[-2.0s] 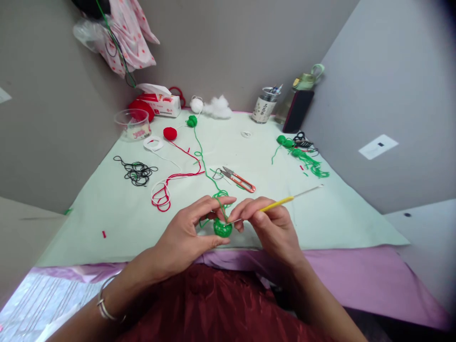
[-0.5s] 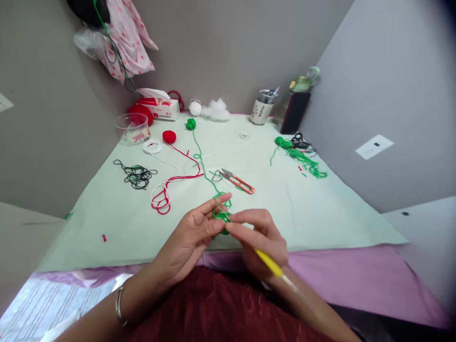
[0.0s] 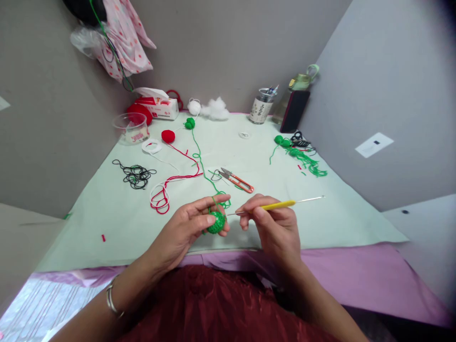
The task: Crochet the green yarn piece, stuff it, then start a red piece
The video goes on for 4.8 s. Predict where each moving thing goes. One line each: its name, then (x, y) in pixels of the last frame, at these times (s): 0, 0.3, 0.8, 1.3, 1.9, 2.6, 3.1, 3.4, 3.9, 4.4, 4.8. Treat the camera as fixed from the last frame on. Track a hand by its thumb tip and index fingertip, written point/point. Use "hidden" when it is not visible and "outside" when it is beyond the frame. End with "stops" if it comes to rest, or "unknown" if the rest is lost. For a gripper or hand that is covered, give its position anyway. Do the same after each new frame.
green crocheted ball: (216, 222) (211, 225) (219, 220) (217, 220) (215, 218) (215, 220) (215, 222) (225, 225) (219, 224) (218, 220) (223, 218)
yellow-handled crochet hook: (276, 205) (271, 204) (270, 229) (268, 204) (252, 254) (275, 220) (269, 201) (272, 221) (269, 203) (272, 226) (246, 268)
left hand: (220, 214)/(232, 197) (217, 214)/(233, 204) (229, 231)/(230, 197) (228, 229)/(228, 197) (226, 223)/(225, 198) (221, 222)/(222, 191) (216, 217)/(229, 198) (224, 224)/(229, 197) (230, 235)/(232, 199) (229, 226)/(229, 195) (222, 216)/(226, 196)
right hand: (254, 208)/(245, 210) (254, 206)/(248, 209) (237, 219)/(226, 216) (247, 207)/(236, 209) (229, 228)/(215, 223) (246, 216)/(236, 214) (254, 204)/(247, 208) (240, 218)/(231, 216) (251, 207)/(241, 212) (242, 223)/(229, 222) (231, 233)/(218, 229)

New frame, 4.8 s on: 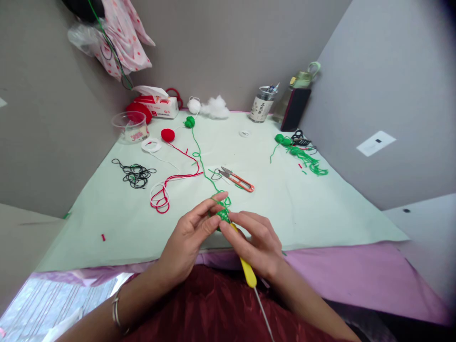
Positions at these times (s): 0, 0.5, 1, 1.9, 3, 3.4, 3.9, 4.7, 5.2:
green crocheted ball: (223, 218) (215, 220) (216, 221) (221, 225) (225, 224) (227, 223) (223, 215) (211, 218) (216, 224)
yellow-handled crochet hook: (247, 268) (278, 219) (269, 204) (267, 214) (257, 194) (258, 195) (248, 194) (239, 193) (252, 199)
left hand: (222, 216)/(226, 195) (223, 225)/(226, 196) (221, 224)/(225, 196) (234, 234)/(230, 192) (227, 217)/(234, 194) (228, 220)/(238, 197) (225, 216)/(228, 191) (227, 217)/(231, 196) (219, 210)/(220, 187)
right hand: (231, 233)/(218, 228) (249, 217)/(241, 215) (254, 203)/(246, 208) (239, 214)/(230, 215) (248, 197)/(240, 206) (251, 200)/(243, 210) (234, 200)/(229, 212) (227, 197)/(220, 215) (240, 199)/(229, 208)

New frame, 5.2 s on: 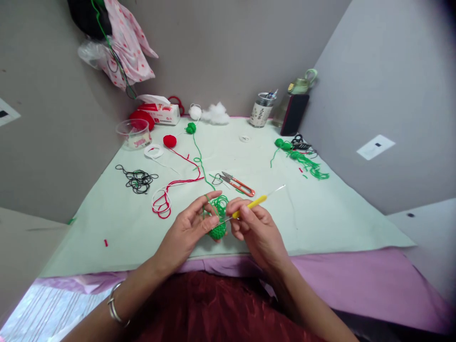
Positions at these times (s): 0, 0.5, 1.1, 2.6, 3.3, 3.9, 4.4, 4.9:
yellow-handled crochet hook: (253, 204) (260, 208) (260, 205) (276, 234) (272, 213) (270, 213) (276, 230) (277, 222)
left hand: (220, 216)/(221, 192) (215, 236)/(220, 200) (224, 232)/(216, 187) (223, 233)/(219, 191) (218, 222)/(230, 204) (231, 240)/(225, 200) (230, 239)/(224, 203) (226, 227)/(230, 203)
right hand: (240, 205)/(230, 214) (244, 211)/(236, 214) (244, 210)/(236, 212) (247, 228)/(243, 224) (257, 215)/(250, 220) (251, 216)/(240, 220) (246, 231)/(232, 235) unknown

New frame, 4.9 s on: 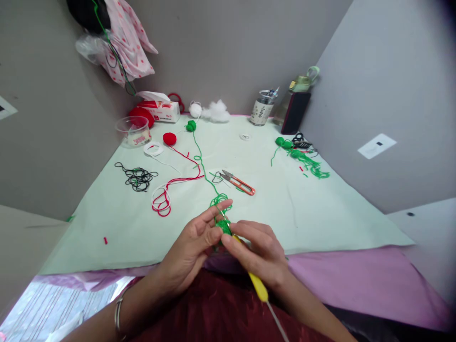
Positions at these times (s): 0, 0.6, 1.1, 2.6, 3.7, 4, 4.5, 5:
green crocheted ball: (223, 228) (215, 226) (213, 231) (224, 233) (219, 224) (216, 221) (217, 222) (221, 226)
yellow-handled crochet hook: (277, 221) (278, 212) (272, 210) (270, 211) (271, 227) (276, 237) (281, 252) (265, 270)
left hand: (227, 225)/(231, 201) (224, 229)/(224, 200) (215, 210)/(234, 215) (234, 243)/(229, 201) (231, 232)/(221, 191) (225, 227)/(216, 191) (226, 229)/(218, 194) (228, 232)/(221, 199)

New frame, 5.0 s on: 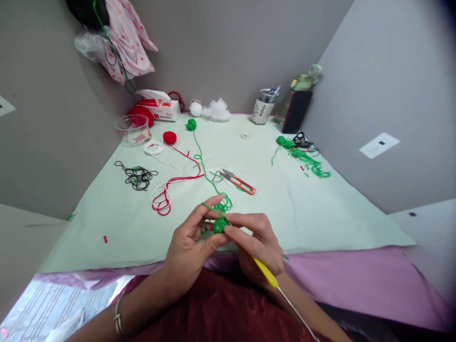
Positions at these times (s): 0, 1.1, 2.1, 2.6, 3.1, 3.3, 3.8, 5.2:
yellow-handled crochet hook: (264, 271) (279, 215) (278, 209) (287, 210) (280, 217) (278, 218) (260, 252) (252, 259)
left hand: (228, 232)/(220, 198) (221, 231)/(224, 203) (217, 216)/(227, 201) (222, 223)/(227, 208) (218, 219)/(228, 210) (218, 220)/(227, 211) (225, 229)/(222, 193) (221, 220)/(226, 199)
right hand: (233, 239)/(224, 229) (258, 219)/(247, 220) (254, 207)/(245, 208) (260, 204)/(251, 202) (253, 214)/(244, 215) (252, 215)/(243, 215) (233, 227)/(223, 221) (232, 227)/(222, 218)

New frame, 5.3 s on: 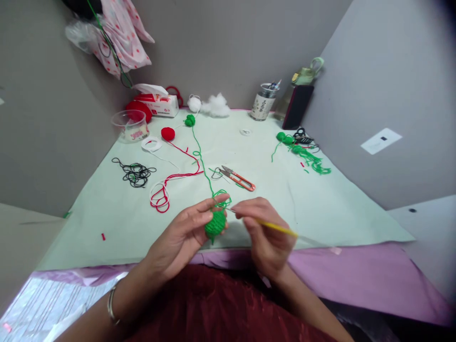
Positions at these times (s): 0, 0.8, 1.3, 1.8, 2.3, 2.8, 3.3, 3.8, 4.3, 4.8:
green crocheted ball: (215, 223) (214, 226) (218, 227) (216, 225) (224, 231) (208, 225) (188, 196) (152, 174) (169, 184) (207, 175)
yellow-handled crochet hook: (276, 228) (274, 206) (268, 208) (277, 205) (265, 206) (277, 200) (204, 173) (129, 128) (155, 139) (240, 165)
red thread snips: (238, 178) (238, 178) (238, 178) (238, 178) (238, 178) (238, 178) (237, 175) (236, 168) (203, 172) (240, 176)
left hand: (215, 212)/(226, 198) (221, 208)/(222, 191) (222, 208)/(218, 184) (221, 203)/(219, 185) (225, 211)/(223, 187) (221, 204)/(224, 191) (190, 176)/(190, 182) (143, 144)/(144, 157) (157, 149)/(160, 163) (219, 153)/(219, 163)
right hand: (244, 217)/(235, 210) (243, 208)/(232, 207) (242, 205)/(232, 206) (242, 205)/(231, 203) (239, 203)/(230, 205) (246, 201)/(235, 200) (233, 186)/(229, 175) (243, 168)/(234, 173) (203, 179)/(199, 181) (221, 168)/(210, 142)

